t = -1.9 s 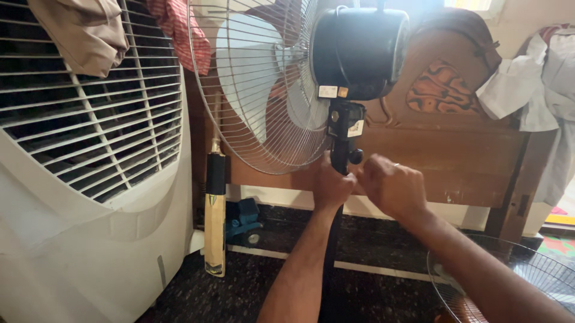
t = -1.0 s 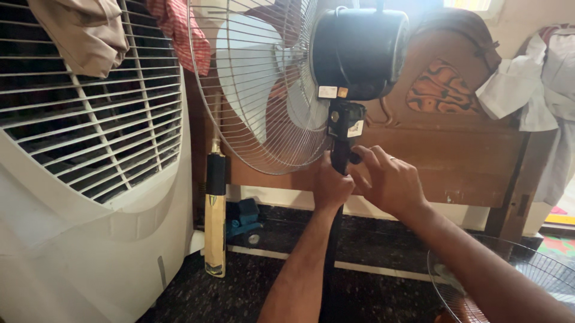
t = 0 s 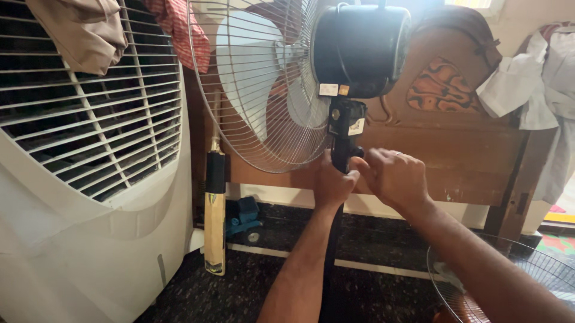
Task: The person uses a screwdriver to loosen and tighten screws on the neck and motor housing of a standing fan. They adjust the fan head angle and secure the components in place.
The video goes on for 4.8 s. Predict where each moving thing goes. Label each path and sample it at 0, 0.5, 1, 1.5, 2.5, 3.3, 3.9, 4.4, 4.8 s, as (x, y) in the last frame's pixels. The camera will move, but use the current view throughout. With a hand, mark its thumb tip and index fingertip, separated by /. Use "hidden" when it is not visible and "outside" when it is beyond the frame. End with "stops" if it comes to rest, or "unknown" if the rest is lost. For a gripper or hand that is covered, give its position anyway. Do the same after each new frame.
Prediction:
right hand: (354, 161)/(371, 163) (354, 167)/(367, 146) (351, 173)/(360, 172) (357, 169)/(352, 147) (348, 162)/(369, 153) (347, 160)/(364, 148) (344, 155)/(368, 152) (347, 146)/(362, 163) (349, 157)/(350, 152)

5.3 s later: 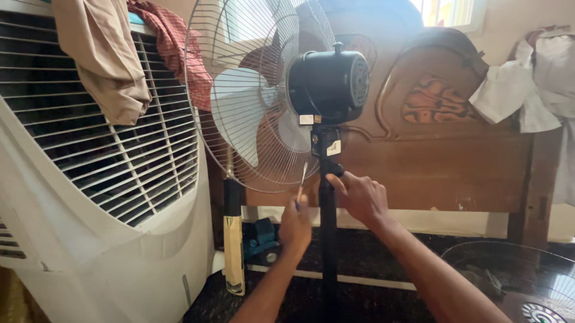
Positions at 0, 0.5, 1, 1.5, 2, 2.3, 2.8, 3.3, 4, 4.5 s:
blue and orange screwdriver: (299, 196) (320, 189) (313, 183) (307, 188) (308, 189) (307, 190) (326, 207) (362, 174) (326, 165) (312, 159)
left hand: (305, 195)/(298, 197) (318, 193)/(331, 193) (318, 186)/(315, 178) (335, 194)/(318, 191) (335, 194)/(319, 192) (332, 196)/(323, 191) (324, 198)/(330, 194) (327, 206)/(308, 183) (336, 193)/(327, 189) (329, 184)/(319, 172)
right hand: (331, 178)/(340, 181) (339, 194)/(330, 192) (328, 178)/(343, 164) (321, 172)/(339, 170) (324, 172)/(342, 174) (322, 171)/(342, 173) (335, 206)/(326, 200) (350, 174)/(349, 181) (320, 166)/(328, 125) (311, 164)/(318, 120)

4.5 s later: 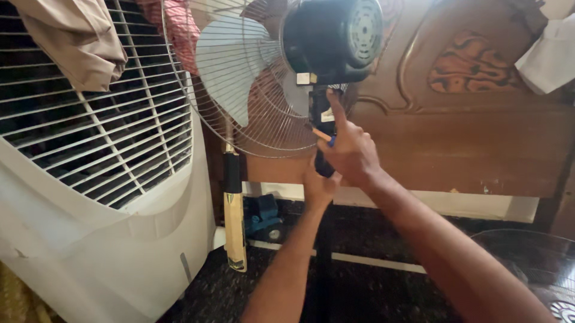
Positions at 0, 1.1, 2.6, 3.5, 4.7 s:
black standing fan with wire guard: (312, 68) (310, 70) (313, 65) (316, 69) (332, 76)
blue and orange screwdriver: (323, 136) (325, 159) (325, 158) (322, 162) (331, 177)
round black fan knob: hidden (326, 146) (327, 143) (324, 147) (332, 159)
left hand: (343, 165)/(331, 151) (333, 168)/(325, 162) (339, 170)/(327, 162) (340, 180)/(320, 169) (346, 188)/(328, 172)
right hand: (322, 142)/(332, 87) (312, 162)/(319, 151) (314, 159)/(326, 144) (311, 161)/(323, 146) (320, 176)/(334, 160)

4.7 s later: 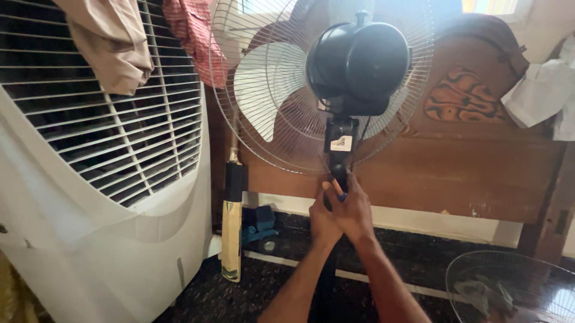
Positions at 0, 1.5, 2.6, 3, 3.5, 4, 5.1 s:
black standing fan with wire guard: (343, 93) (339, 86) (334, 89) (338, 86) (335, 89) (337, 88) (330, 91)
blue and orange screwdriver: (337, 187) (328, 173) (310, 185) (310, 187) (312, 190) (322, 186) (307, 183)
round black fan knob: (339, 170) (325, 158) (314, 158) (313, 159) (308, 162) (311, 160) (299, 156)
left hand: (350, 198)/(332, 182) (342, 197)/(316, 181) (332, 197)/(319, 188) (335, 202)/(315, 191) (329, 216)/(325, 206) (336, 204)/(320, 188) (322, 197)/(318, 195)
right hand: (326, 185)/(340, 170) (316, 179)/(329, 160) (309, 188)/(328, 172) (306, 188)/(328, 174) (303, 197)/(322, 174) (307, 193)/(314, 167) (298, 186)/(312, 170)

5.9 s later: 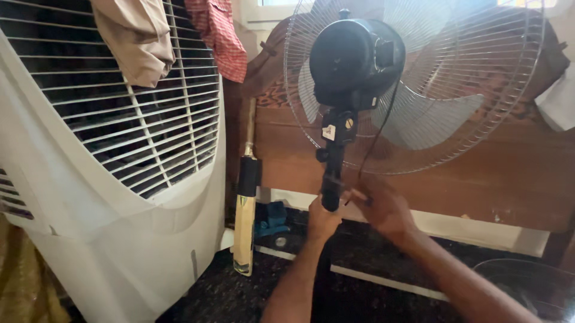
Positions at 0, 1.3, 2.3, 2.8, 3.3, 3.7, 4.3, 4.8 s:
blue and orange screwdriver: (355, 193) (392, 129) (391, 133) (389, 134) (391, 135) (390, 134) (395, 133) (388, 132)
left hand: (343, 204)/(336, 202) (352, 152)/(338, 157) (354, 159)/(342, 159) stops
right hand: (349, 196)/(358, 191) (399, 142)/(383, 123) (402, 151)/(384, 123) (412, 153)/(383, 124) (418, 153)/(381, 123) (417, 152)/(377, 122) (417, 144)/(409, 130) (403, 142)/(404, 128)

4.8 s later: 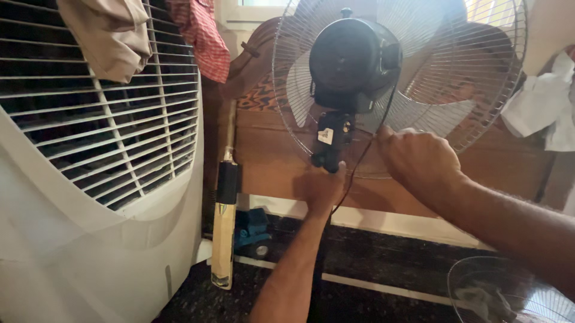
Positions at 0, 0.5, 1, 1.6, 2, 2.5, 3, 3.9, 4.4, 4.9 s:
black standing fan with wire guard: (352, 92) (350, 92) (348, 93) (348, 93) (350, 93) (348, 91) (347, 93) (343, 93) (339, 90) (339, 90)
right hand: (398, 146)/(397, 133) (394, 145)/(397, 141) (391, 146)/(398, 138) (396, 146)/(398, 138) (396, 146)/(400, 136) (394, 146)/(397, 140) (387, 149)/(399, 147) (387, 167)/(381, 130) (385, 153)/(391, 136) (393, 143)/(399, 141)

